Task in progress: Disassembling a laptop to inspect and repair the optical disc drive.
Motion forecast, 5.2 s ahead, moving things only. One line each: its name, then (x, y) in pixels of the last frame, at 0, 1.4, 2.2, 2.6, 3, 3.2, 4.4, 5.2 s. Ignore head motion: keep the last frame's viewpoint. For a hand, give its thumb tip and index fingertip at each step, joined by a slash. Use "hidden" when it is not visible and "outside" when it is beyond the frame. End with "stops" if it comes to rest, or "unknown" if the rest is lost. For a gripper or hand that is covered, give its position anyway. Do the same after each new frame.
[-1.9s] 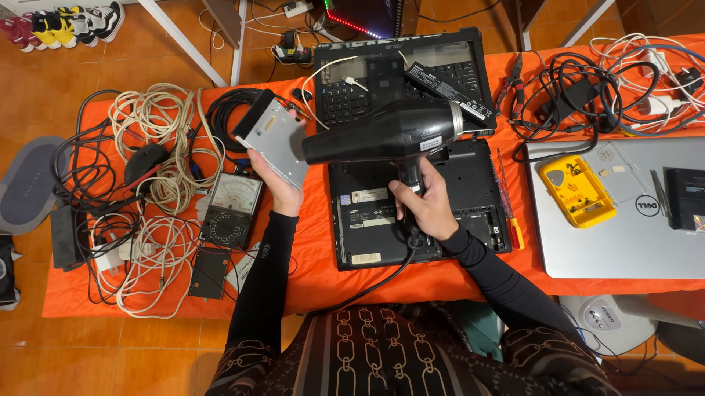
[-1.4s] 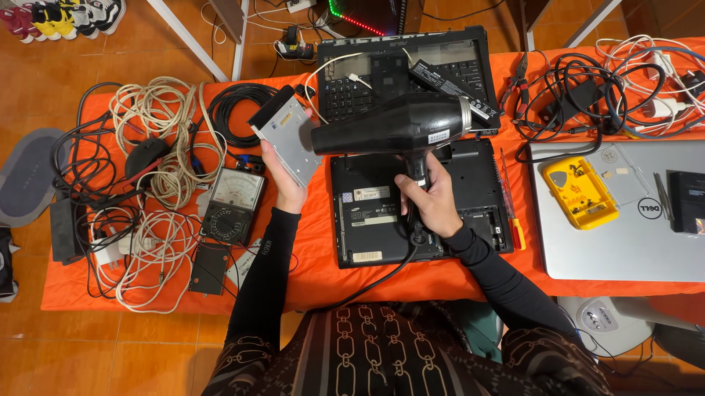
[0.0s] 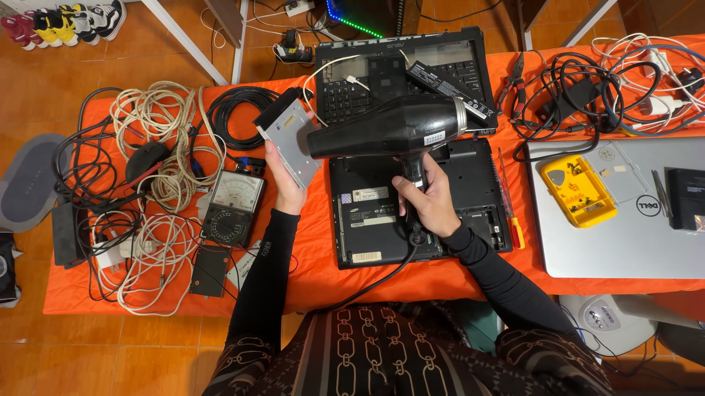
silver optical disc drive: (292, 137) (292, 136) (294, 136) (286, 131) (270, 126) (265, 129) (270, 133) (280, 138)
left hand: (265, 142)/(297, 115) (268, 143)/(305, 117) (271, 143)/(302, 117) (292, 137)/(257, 113) (285, 132)/(236, 121) (272, 133)/(233, 122) (240, 144)/(258, 113) (247, 147)/(282, 114)

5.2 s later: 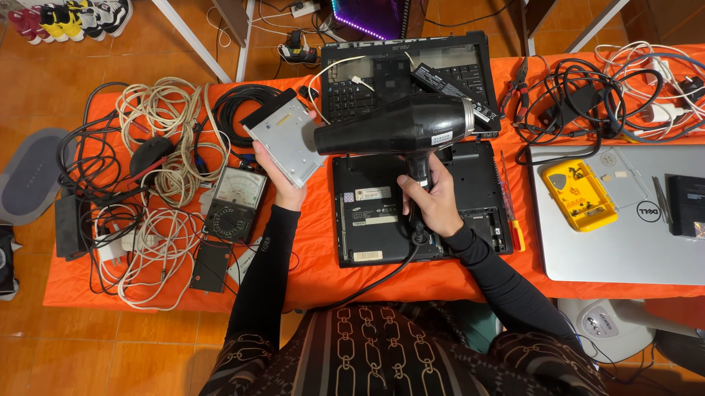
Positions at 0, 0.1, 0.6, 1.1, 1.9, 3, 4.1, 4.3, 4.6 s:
silver optical disc drive: (285, 137) (288, 137) (292, 138) (288, 139) (293, 141) (297, 141) stops
left hand: (252, 146)/(287, 113) (254, 146)/(290, 114) (259, 143)/(299, 114) (257, 143)/(293, 113) (261, 142)/(300, 116) (267, 142)/(307, 123) (271, 140)/(308, 126) (274, 141)/(313, 133) (275, 141)/(316, 130)

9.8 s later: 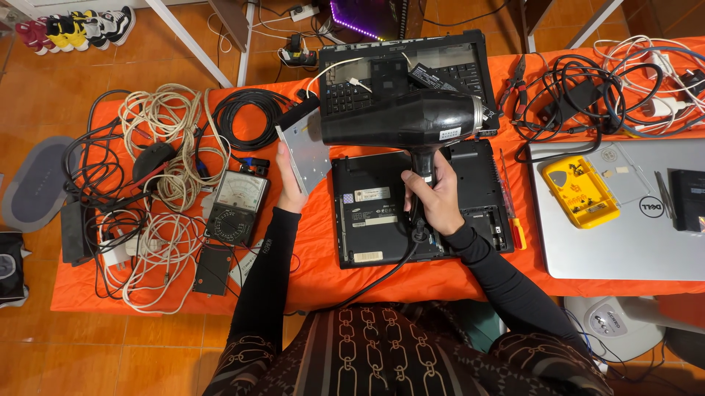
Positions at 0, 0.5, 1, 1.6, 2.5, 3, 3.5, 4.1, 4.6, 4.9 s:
silver optical disc drive: (304, 145) (304, 145) (288, 136) (281, 135) (281, 136) (273, 134) stops
left hand: (277, 145)/(315, 138) (278, 145)/(317, 140) (261, 140)/(287, 114) (250, 142)/(275, 111) (248, 142)/(277, 113) (240, 142)/(268, 111) (232, 142)/(268, 107) stops

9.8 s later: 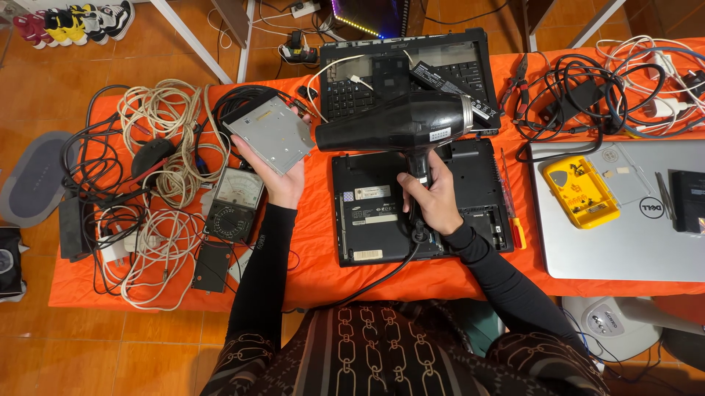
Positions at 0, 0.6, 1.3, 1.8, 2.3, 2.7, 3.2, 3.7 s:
black hair dryer: (410, 123) (410, 123) (409, 123) (409, 124) (410, 124) (427, 117) (434, 114) (449, 106)
silver optical disc drive: (271, 132) (271, 132) (273, 132) (273, 132) (275, 132) (299, 142) (373, 169) (390, 175)
left hand: (233, 139)/(272, 105) (232, 140)/(272, 105) (232, 140)/(270, 105) (233, 140)/(269, 106) (235, 139)/(273, 104) (254, 137)/(313, 111) (352, 151)/(344, 135) (367, 223)/(323, 175)
right hand: (401, 175)/(402, 154) (402, 176)/(402, 154) (402, 175)/(402, 154) (401, 176)/(401, 153) (403, 176)/(402, 154) (420, 166)/(415, 154) (408, 163)/(415, 150) (417, 156)/(429, 145)

